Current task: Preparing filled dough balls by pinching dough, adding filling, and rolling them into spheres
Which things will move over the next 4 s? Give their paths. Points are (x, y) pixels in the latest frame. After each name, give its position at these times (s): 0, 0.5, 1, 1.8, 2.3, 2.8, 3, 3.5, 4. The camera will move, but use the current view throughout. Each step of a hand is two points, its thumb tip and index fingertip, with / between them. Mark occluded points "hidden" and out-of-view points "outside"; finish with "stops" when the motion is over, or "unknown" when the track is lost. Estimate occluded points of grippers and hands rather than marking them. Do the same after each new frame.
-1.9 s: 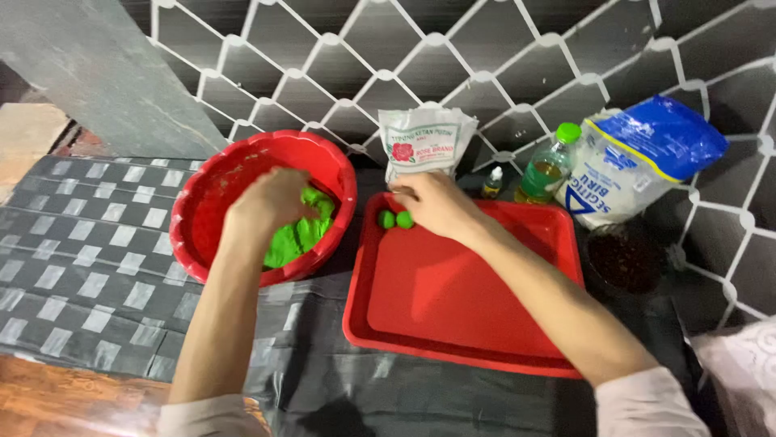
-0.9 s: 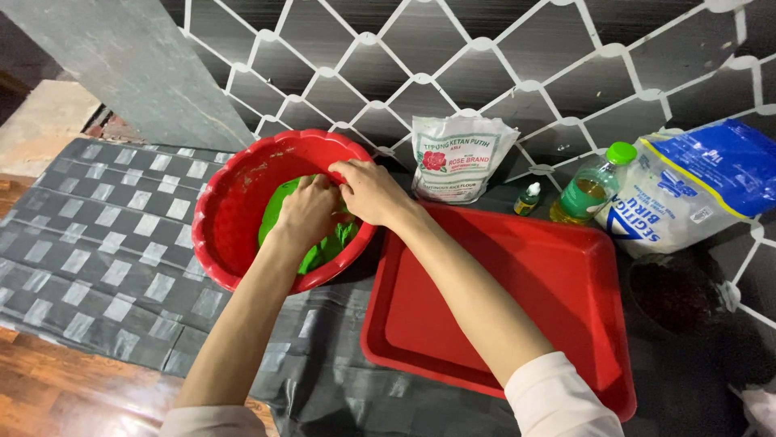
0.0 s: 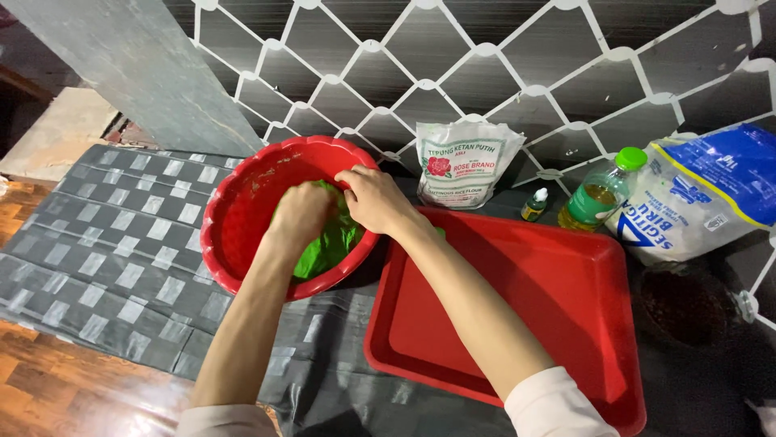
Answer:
left hand: (314, 203)/(324, 207) (297, 164)/(292, 175) (307, 208)/(310, 206) (296, 215)/(293, 196) (284, 215)/(293, 196) (280, 204)/(294, 190) (288, 221)/(313, 202) (280, 201)/(296, 191) (286, 194)/(295, 187)

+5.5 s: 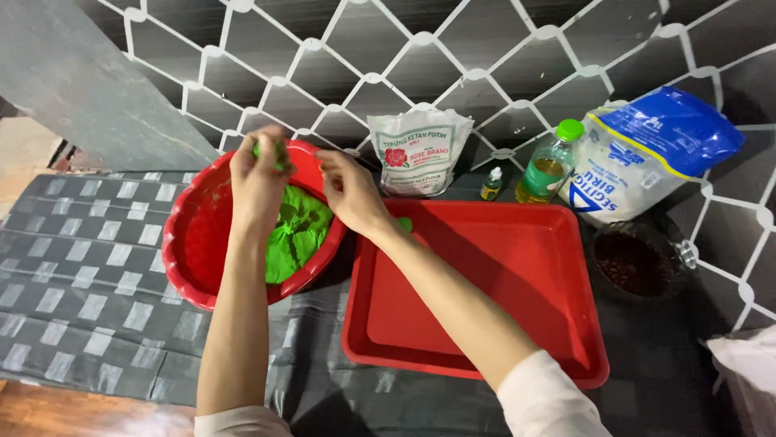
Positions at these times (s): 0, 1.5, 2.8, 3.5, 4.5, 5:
small piece of green dough: (274, 155) (523, 184) (431, 203) (451, 183) (436, 173) (484, 183)
left hand: (265, 133)/(282, 137) (429, 156)/(468, 139) (371, 160)/(403, 100) (428, 164)/(458, 165) (418, 154)/(444, 169) (451, 186)/(484, 122)
right hand: (324, 179)/(316, 155) (517, 183)/(510, 168) (437, 232)/(421, 185) (544, 170)/(513, 147) (528, 180)/(509, 159) (492, 177)/(476, 150)

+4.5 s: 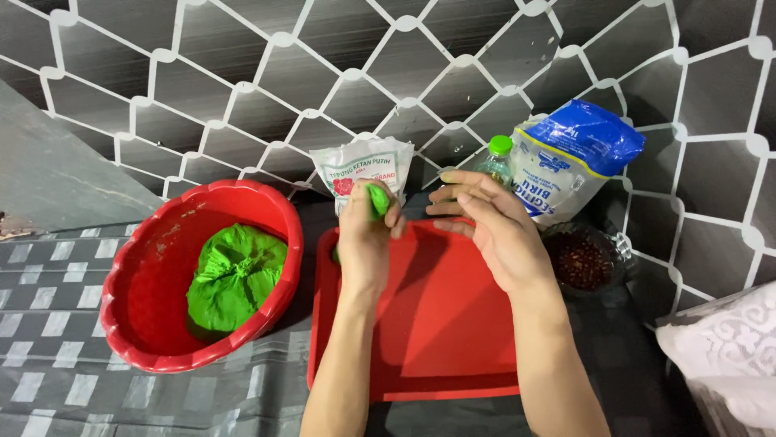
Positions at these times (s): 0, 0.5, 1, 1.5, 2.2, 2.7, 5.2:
small piece of green dough: (378, 199) (419, 206) (454, 195) (437, 197) (425, 210) (374, 197) hidden
left hand: (358, 183)/(384, 194) (380, 215)/(410, 149) (358, 181)/(382, 169) (407, 192)/(415, 174) (448, 222)/(442, 189) (377, 188)/(392, 175) (414, 232)/(404, 163)
right hand: (461, 198)/(443, 179) (427, 199)/(413, 173) (466, 181)/(444, 165) (462, 191)/(423, 173) (462, 200)/(441, 158) (463, 199)/(459, 177) (437, 238)/(419, 212)

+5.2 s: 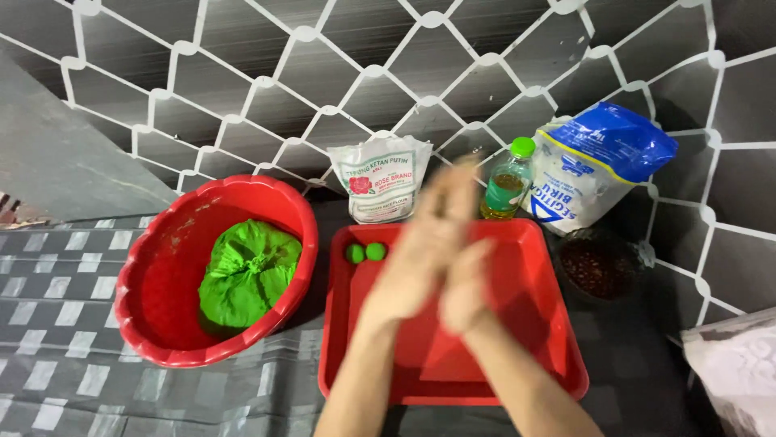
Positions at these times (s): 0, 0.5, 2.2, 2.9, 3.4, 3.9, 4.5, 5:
small piece of green dough: hidden (425, 201) (461, 212) (437, 225) (448, 185) (445, 199) (465, 198) (404, 196)
left hand: (440, 237)/(431, 165) (431, 194)/(433, 176) (386, 202)/(416, 152) (427, 206)/(429, 195) (460, 209)/(440, 167) (428, 200)/(437, 170) (448, 202)/(450, 180) (398, 192)/(414, 179)
right hand: (456, 242)/(439, 215) (440, 218)/(445, 178) (458, 213)/(449, 192) (446, 230)/(442, 188) (472, 200)/(481, 153) (458, 214)/(462, 164) (471, 199)/(480, 166) (480, 206)/(480, 165)

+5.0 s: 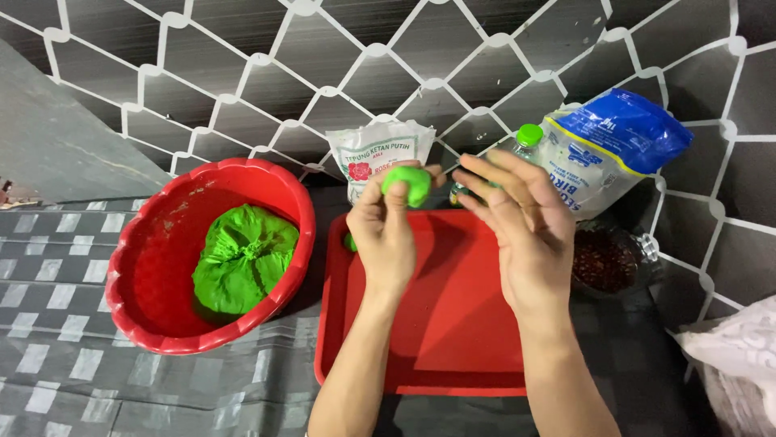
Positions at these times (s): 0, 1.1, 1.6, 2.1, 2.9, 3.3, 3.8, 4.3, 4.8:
small piece of green dough: (407, 183) (461, 174) (468, 182) (454, 218) (435, 191) (460, 209) (477, 173) (440, 189) (456, 211)
left hand: (402, 179)/(419, 165) (467, 197)/(453, 153) (442, 192)/(454, 152) (457, 203)/(458, 194) (434, 187)/(440, 169) (475, 211)/(477, 182) (464, 195)/(464, 151) (432, 190)/(450, 166) (460, 200)/(464, 186)
right hand: (488, 196)/(489, 152) (535, 182)/(503, 135) (460, 192)/(479, 143) (455, 217)/(465, 157) (474, 199)/(481, 156) (466, 210)/(485, 147) (501, 185)/(512, 135) (444, 210)/(458, 150) (460, 214)/(473, 154)

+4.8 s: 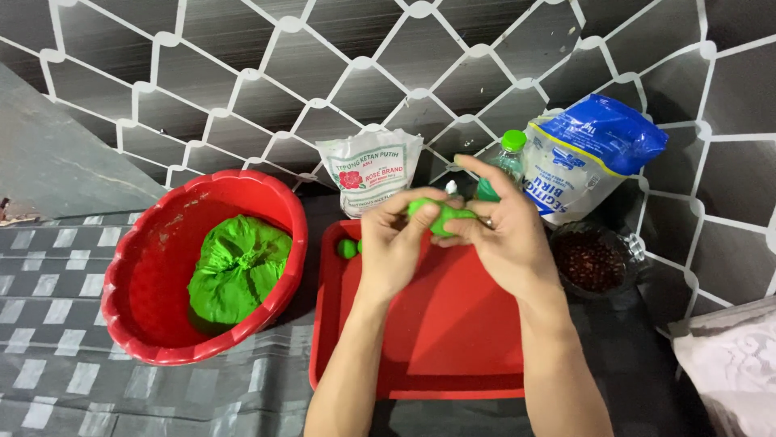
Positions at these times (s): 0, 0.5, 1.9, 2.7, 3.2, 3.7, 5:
small piece of green dough: (441, 217) (422, 182) (435, 208) (389, 192) (439, 199) stops
left hand: (444, 206)/(448, 193) (422, 192)/(418, 158) (445, 209)/(443, 184) (398, 188)/(397, 173) (417, 209)/(419, 147) (432, 193)/(435, 179) (443, 200)/(437, 179)
right hand: (445, 220)/(457, 162) (457, 201)/(465, 143) (439, 217)/(449, 170) (481, 200)/(450, 162) (439, 206)/(441, 181) (460, 193)/(452, 183) (455, 194)/(445, 187)

